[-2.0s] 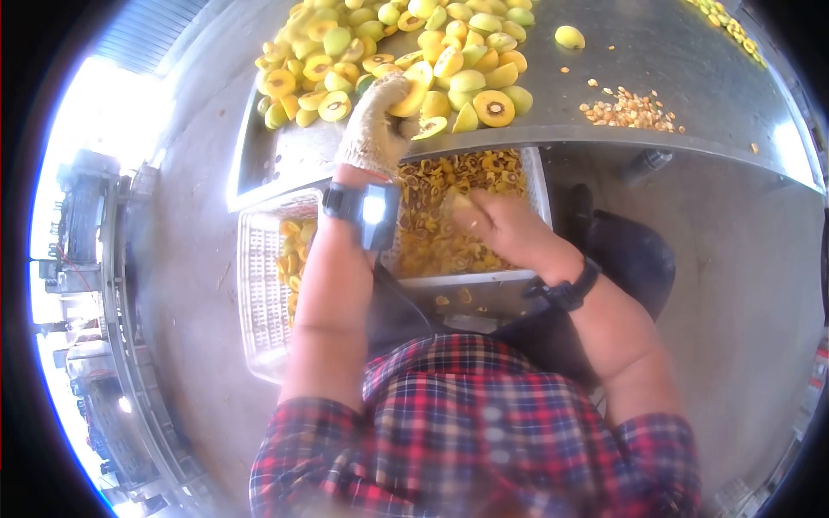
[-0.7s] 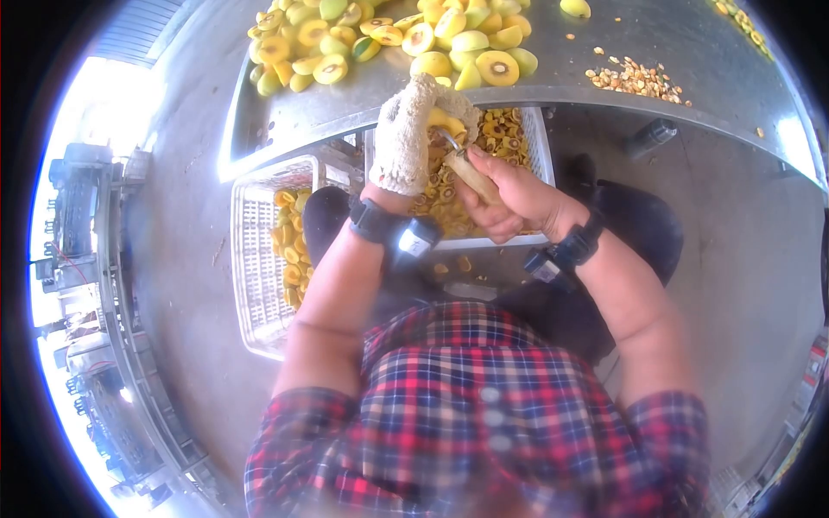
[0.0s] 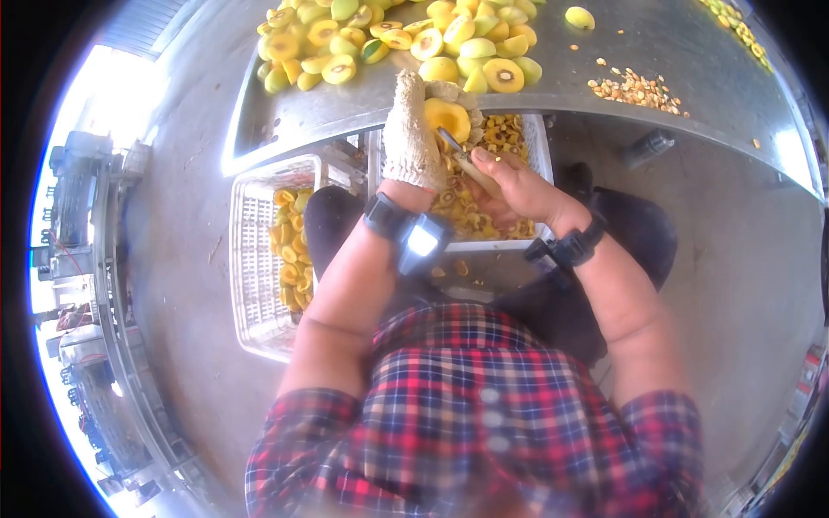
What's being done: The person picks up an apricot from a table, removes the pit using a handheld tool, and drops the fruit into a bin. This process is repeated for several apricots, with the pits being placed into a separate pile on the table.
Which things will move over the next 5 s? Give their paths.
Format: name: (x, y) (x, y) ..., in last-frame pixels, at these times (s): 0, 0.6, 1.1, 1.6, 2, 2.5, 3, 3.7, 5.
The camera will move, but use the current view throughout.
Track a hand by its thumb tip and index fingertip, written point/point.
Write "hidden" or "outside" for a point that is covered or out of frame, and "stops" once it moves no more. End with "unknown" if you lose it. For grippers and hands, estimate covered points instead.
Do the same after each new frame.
wooden-handled pitting tool: (470, 166) (474, 171) (457, 188) (468, 200) (466, 194) (470, 145) (466, 153) (465, 176) (465, 183)
yellow apricot half: (446, 120) (457, 124) (390, 110) hidden hidden hidden hidden hidden hidden
yellow apricot half: (447, 85) (447, 85) (447, 85) (447, 85) (447, 80) (425, 109) (441, 125) (455, 149) (447, 140)
left hand: (413, 75)/(451, 88) (435, 81)/(462, 88) (338, 73)/(390, 80) (316, 119)/(304, 123) (449, 82)/(421, 78) (377, 63)/(426, 77) (409, 83)/(440, 95) (469, 106)/(470, 132) (433, 87)/(458, 99)
right hand: (477, 144)/(478, 186) (480, 159)/(472, 185) (467, 186)/(486, 214) (462, 201)/(489, 211) (459, 197)/(477, 204) (466, 158)/(478, 154) (460, 161)/(475, 159) (458, 169)/(475, 200) (470, 164)/(471, 207)

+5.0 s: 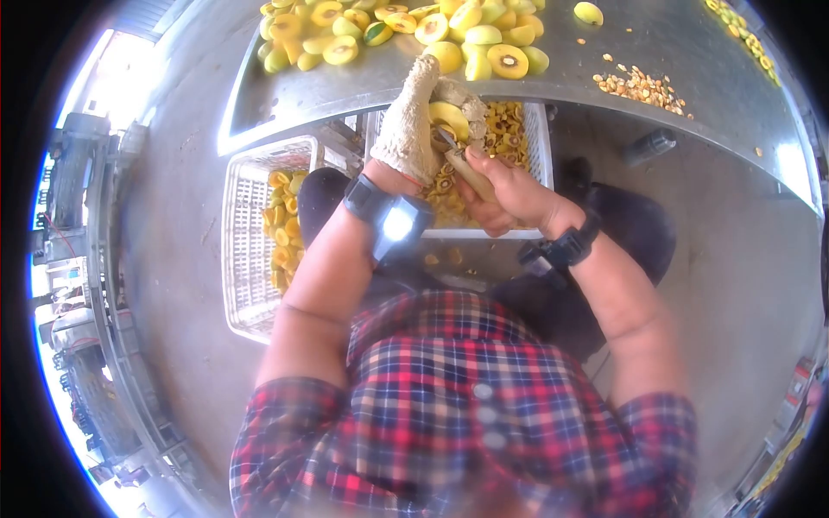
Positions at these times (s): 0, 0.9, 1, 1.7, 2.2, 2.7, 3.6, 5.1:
wooden-handled pitting tool: (464, 168) (467, 196) (465, 197) (469, 152) (476, 136) (465, 155) (456, 176) (469, 183)
yellow apricot half: (444, 57) (444, 57) (444, 57) (431, 37) (443, 119) (434, 143) (445, 129) hidden
left hand: (437, 68)/(462, 82) (251, 162)/(245, 174) (279, 126)/(271, 126) (431, 20)/(439, 24) (425, 78)/(460, 104) (440, 107)/(449, 123) (425, 78)/(462, 101) (489, 53)/(470, 37)
right hand: (470, 149)/(468, 193) (464, 198)/(490, 202) (460, 199)/(485, 201) (466, 160)/(482, 164) (472, 149)/(489, 141) (461, 162)/(480, 159) (460, 156)/(461, 203) (460, 182)/(476, 187)

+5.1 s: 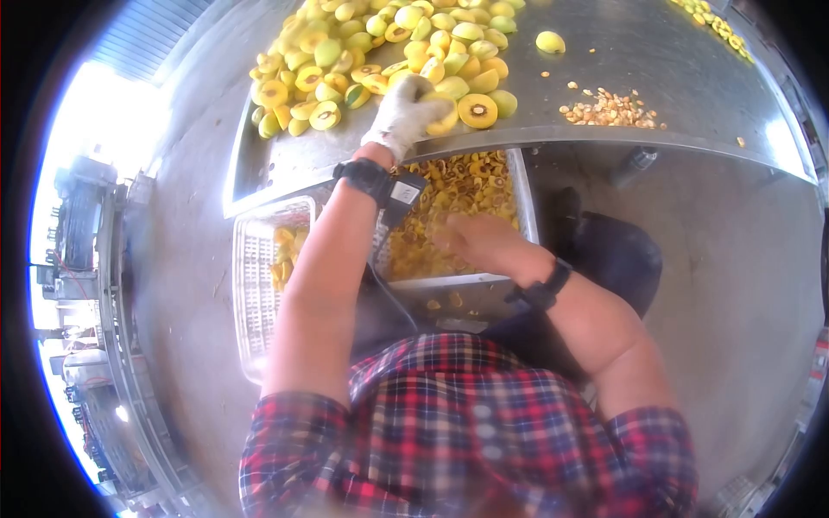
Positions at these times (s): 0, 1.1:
wooden-handled pitting tool: (447, 236) (448, 212)
yellow apricot half: (440, 114) (431, 170)
left hand: (450, 110)/(434, 95) (421, 131)/(443, 148)
right hand: (436, 236)/(455, 237) (442, 195)/(444, 221)

